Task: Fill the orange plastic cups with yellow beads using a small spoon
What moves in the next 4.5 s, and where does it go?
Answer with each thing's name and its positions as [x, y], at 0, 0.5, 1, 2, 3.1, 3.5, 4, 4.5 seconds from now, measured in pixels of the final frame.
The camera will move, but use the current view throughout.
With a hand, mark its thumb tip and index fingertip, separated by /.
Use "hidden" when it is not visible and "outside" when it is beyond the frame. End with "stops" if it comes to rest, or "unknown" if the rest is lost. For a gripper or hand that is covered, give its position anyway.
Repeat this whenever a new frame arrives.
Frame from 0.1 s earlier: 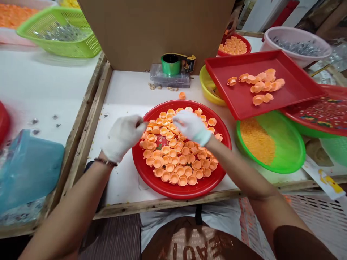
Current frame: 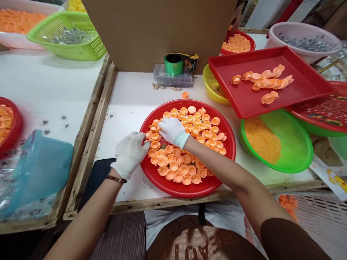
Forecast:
left hand: [149, 139]/[145, 143] [152, 150]/[151, 153] [150, 140]/[150, 140] [164, 127]/[164, 128] [180, 130]/[181, 132] [184, 137]/[181, 139] [195, 145]/[196, 130] [189, 140]/[187, 135]
right hand: [161, 129]/[161, 129] [162, 125]/[159, 125] [155, 125]/[156, 126] [177, 131]/[170, 133] [193, 109]/[192, 108] [213, 112]/[207, 112] [208, 115]/[204, 117] [202, 131]/[198, 130]

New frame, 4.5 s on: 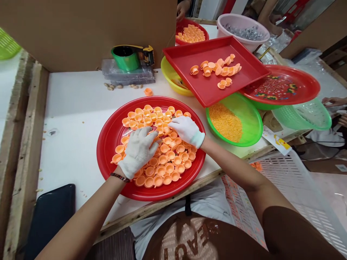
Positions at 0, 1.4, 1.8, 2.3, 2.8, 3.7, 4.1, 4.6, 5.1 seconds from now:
left hand: [160, 141]/[157, 136] [176, 143]/[175, 146] [125, 131]/[122, 133] [123, 141]/[122, 141] [117, 144]/[118, 138] [160, 167]/[154, 148] [177, 168]/[174, 149] [184, 142]/[182, 129] [183, 123]/[178, 109]
right hand: [173, 128]/[169, 128] [188, 115]/[185, 115] [188, 122]/[190, 122] [193, 133]/[189, 133] [171, 149]/[169, 147] [174, 175]/[171, 151] [190, 149]/[189, 133] [187, 140]/[186, 128] [217, 83]/[216, 80]

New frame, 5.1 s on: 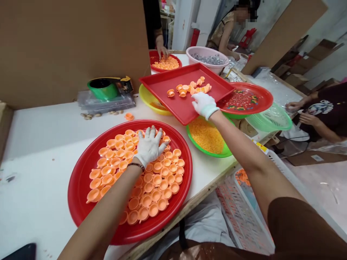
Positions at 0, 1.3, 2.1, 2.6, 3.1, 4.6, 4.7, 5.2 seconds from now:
left hand: [168, 143]/[162, 130] [152, 139]/[150, 135] [147, 135]/[148, 135] [145, 134]/[148, 131] [168, 159]/[166, 155] [147, 148]/[147, 142] [146, 148]/[145, 142] [143, 149]/[145, 148]
right hand: [193, 103]/[192, 100] [190, 100]/[190, 101] [153, 117]/[153, 116] [171, 95]/[167, 92] [175, 146]/[173, 146] unknown

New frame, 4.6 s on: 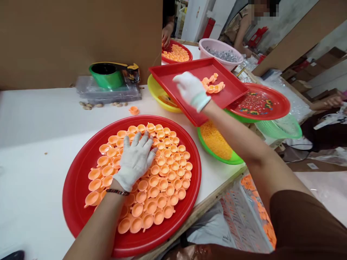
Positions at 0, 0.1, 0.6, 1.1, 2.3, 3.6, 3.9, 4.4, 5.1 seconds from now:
left hand: [154, 147]/[153, 139] [152, 146]/[151, 139] [150, 148]/[150, 147] [143, 130]/[143, 133] [146, 151]/[145, 150] unknown

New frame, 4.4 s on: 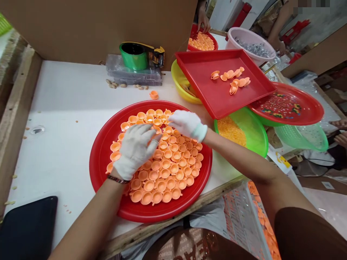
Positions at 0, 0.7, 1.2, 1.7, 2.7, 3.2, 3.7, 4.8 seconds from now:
orange plastic cup: hidden [232, 91] [218, 91] hidden hidden hidden hidden hidden
orange plastic cup: [215, 75] [215, 75] [215, 75] [215, 75] [215, 75] [215, 75] [215, 75] [179, 116]
left hand: [158, 136]/[155, 135] [138, 145]/[139, 140] [159, 142]/[158, 134] [157, 141]/[154, 138] [162, 136]/[161, 132] [174, 138]/[175, 125] [166, 144]/[165, 133] [175, 152]/[173, 146]
right hand: [170, 120]/[170, 121] [230, 87]/[235, 80] [221, 89]/[217, 86] [162, 122]/[162, 124] [166, 115]/[165, 117] [198, 140]/[193, 130] [231, 91]/[232, 79] [188, 112]/[181, 111]

